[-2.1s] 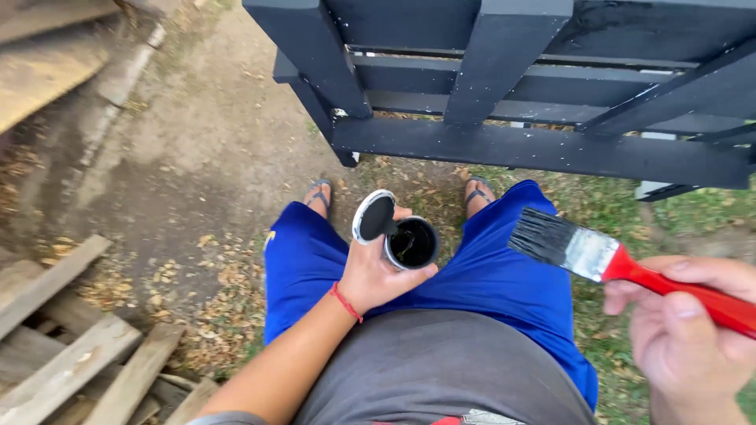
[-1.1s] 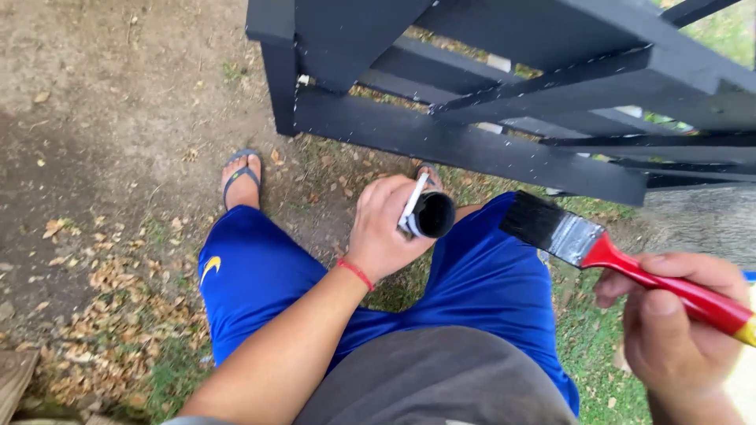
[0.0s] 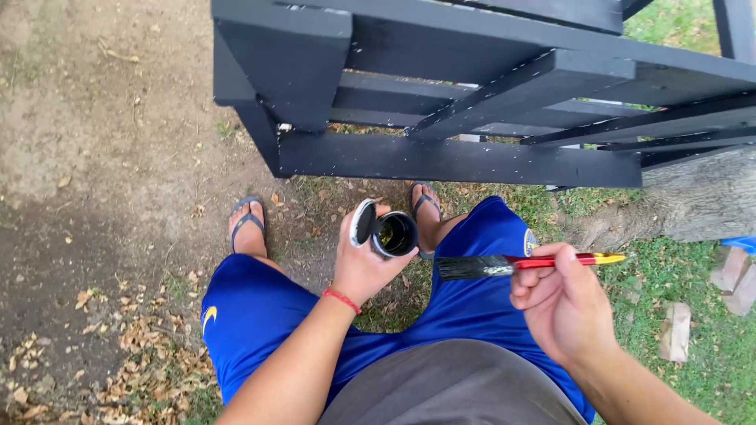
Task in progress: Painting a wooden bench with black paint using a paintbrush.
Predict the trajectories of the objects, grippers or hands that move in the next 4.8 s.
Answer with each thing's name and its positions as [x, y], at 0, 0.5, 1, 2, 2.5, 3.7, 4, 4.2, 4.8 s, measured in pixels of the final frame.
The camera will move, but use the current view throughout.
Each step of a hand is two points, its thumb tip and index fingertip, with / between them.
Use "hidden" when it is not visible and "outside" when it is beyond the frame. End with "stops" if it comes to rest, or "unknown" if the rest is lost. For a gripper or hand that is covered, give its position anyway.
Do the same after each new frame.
small black paint container with white lid: [392, 234] [391, 230] [390, 234] [465, 392] [484, 411] outside outside outside outside
paintbrush with red and yellow handle: [523, 262] [520, 259] [540, 277] [626, 370] [638, 382] outside [656, 393] [664, 388] outside
left hand: [413, 249]/[390, 213] [415, 246]/[394, 215] [418, 251]/[392, 226] [499, 404]/[467, 361] outside/[487, 375] outside/[495, 402] outside/[518, 406] outside outside
right hand: [565, 250]/[535, 256] [552, 248]/[532, 252] [571, 270]/[552, 270] [673, 413]/[667, 366] outside/[678, 376] outside [677, 350]/[677, 340] [595, 355]/[590, 352] outside

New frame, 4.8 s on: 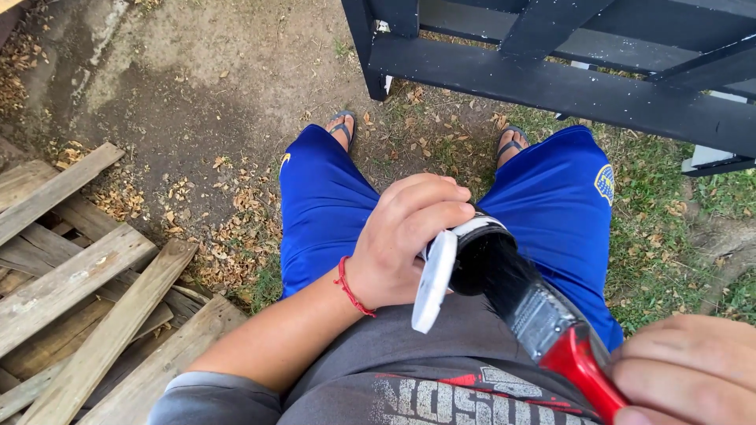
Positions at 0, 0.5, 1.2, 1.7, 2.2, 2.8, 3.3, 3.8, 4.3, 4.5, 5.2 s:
small black paint container with white lid: [470, 254] [470, 257] [481, 259] [487, 271] [488, 277] [484, 250] [455, 221] [434, 209] [427, 199] [414, 178] [362, 104]
paintbrush with red and yellow handle: [575, 358] [537, 308] [532, 314] [545, 318] [571, 332] [579, 269] [583, 236] [582, 273] [572, 259] [544, 273] [435, 78]
left hand: [466, 250]/[466, 210] [470, 249]/[470, 216] [482, 271]/[485, 216] [487, 262]/[492, 228] [493, 276]/[498, 238] [482, 248]/[484, 210] [474, 252]/[449, 177] [450, 233]/[426, 169] [447, 227]/[414, 156] [437, 212]/[412, 146] [389, 117]/[357, 82]
right hand: [610, 417]/[608, 378] [527, 366]/[545, 319] [530, 370]/[546, 337] [533, 372]/[549, 331] [536, 336]/[546, 306] [636, 268]/[629, 254] [650, 231]/[612, 227] [639, 328]/[612, 309] [631, 318]/[608, 282] [609, 311]/[590, 283] [448, 180]/[432, 107]

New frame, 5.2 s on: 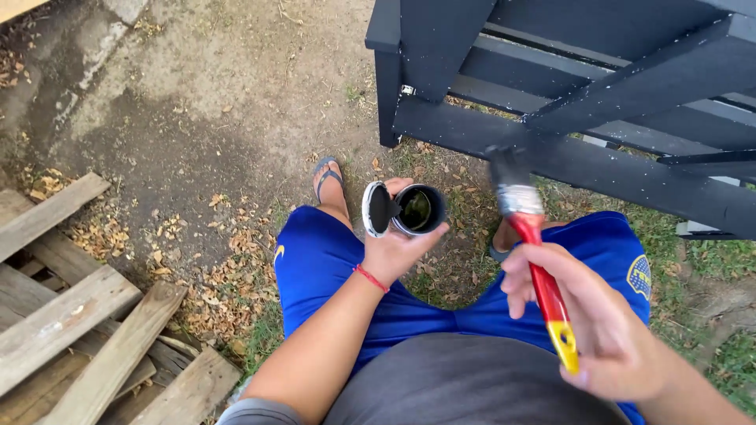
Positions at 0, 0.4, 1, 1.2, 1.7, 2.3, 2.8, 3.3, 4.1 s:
small black paint container with white lid: [415, 209] [390, 180] [388, 175] [388, 174] [387, 173] [378, 174] stops
paintbrush with red and yellow handle: [530, 234] [468, 146] [429, 81] [417, 64] [414, 64] [399, 55] [401, 52] [399, 47] [458, 91]
left hand: [443, 225]/[410, 186] [416, 192]/[386, 163] [413, 185]/[385, 158] [414, 185]/[386, 158] [413, 185]/[385, 159] [407, 183]/[375, 161] stops
right hand: [558, 366]/[520, 256] [462, 179]/[470, 168] [423, 87]/[407, 83] [416, 70]/[395, 72] [410, 70]/[391, 77] [394, 63]/[383, 60] [391, 62]/[383, 60] [389, 57]/[380, 59] [446, 96]/[438, 98]

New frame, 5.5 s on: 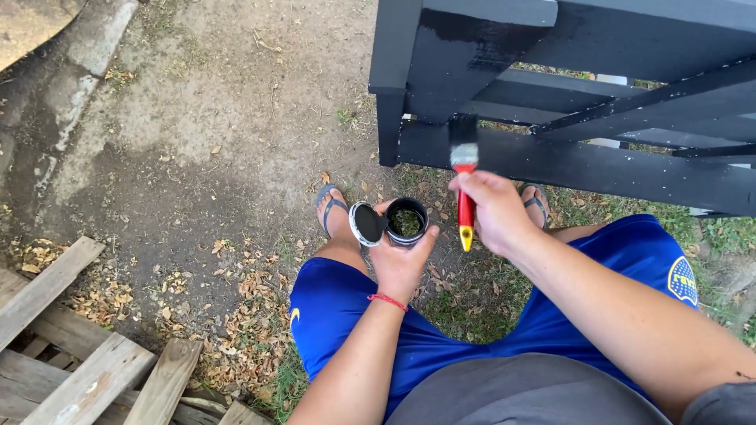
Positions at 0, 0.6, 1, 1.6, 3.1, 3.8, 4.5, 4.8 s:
paintbrush with red and yellow handle: [464, 175] [510, 157] [468, 170] [465, 164] [455, 116] [435, 114] [376, 124] [434, 135]
right hand: [461, 176]/[450, 185] [495, 163]/[477, 171] [464, 170]/[454, 183] [461, 164]/[448, 177] [464, 126]/[435, 144] [445, 115]/[425, 133] [392, 114]/[365, 142] [418, 142]/[410, 154]

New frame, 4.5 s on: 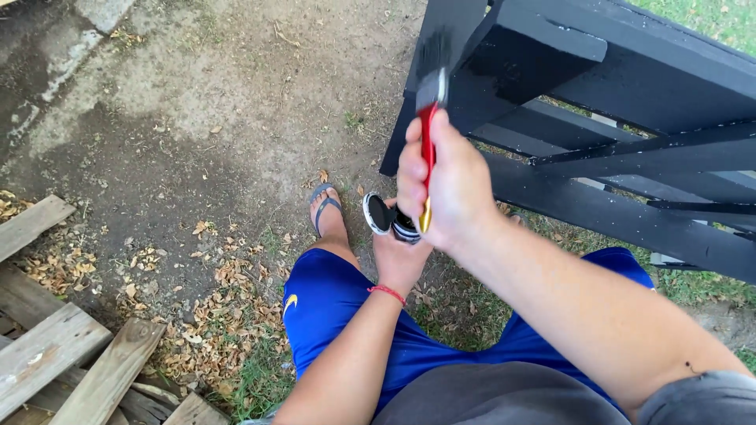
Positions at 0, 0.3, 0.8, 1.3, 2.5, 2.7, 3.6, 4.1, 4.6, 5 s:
small black paint container with white lid: [404, 222] [408, 218] [383, 214] [390, 216] [412, 217] stops
paintbrush with red and yellow handle: [429, 120] [479, 141] [430, 133] [431, 109] [494, 192] [512, 137] [498, 162] [474, 170] [482, 152] [482, 155]
right hand: [445, 114]/[415, 136] [462, 145]/[452, 155] [415, 135]/[410, 143] [421, 109]/[412, 118] [488, 187]/[466, 210] [505, 143]/[471, 165] [499, 160]/[460, 185] [480, 162]/[459, 179] [486, 149]/[463, 164] [487, 151]/[466, 165]

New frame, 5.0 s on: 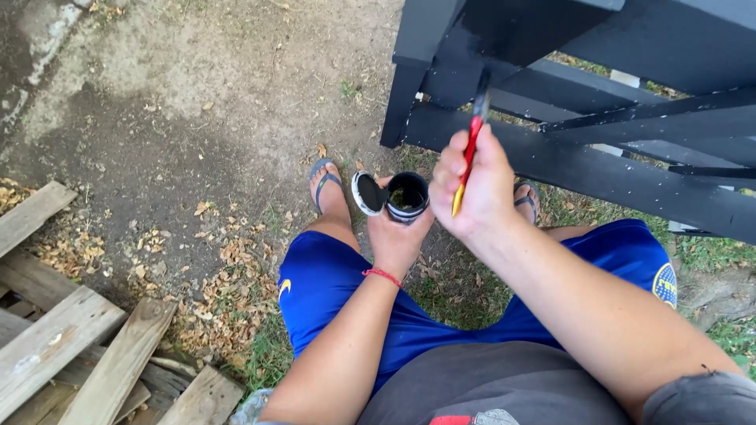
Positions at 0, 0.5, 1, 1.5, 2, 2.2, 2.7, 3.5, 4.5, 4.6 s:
paintbrush with red and yellow handle: [476, 128] [481, 101] [505, 106] [489, 124] [503, 104] [476, 144] [467, 153] [463, 85] [462, 124] [450, 142]
right hand: [483, 123]/[458, 140] [481, 100]/[457, 128] [486, 109]/[479, 143] [476, 125]/[468, 147] [480, 115]/[474, 140] [467, 140]/[458, 166] [459, 150]/[448, 177] [461, 83]/[433, 101] [459, 138]/[439, 148] [448, 147]/[432, 157]

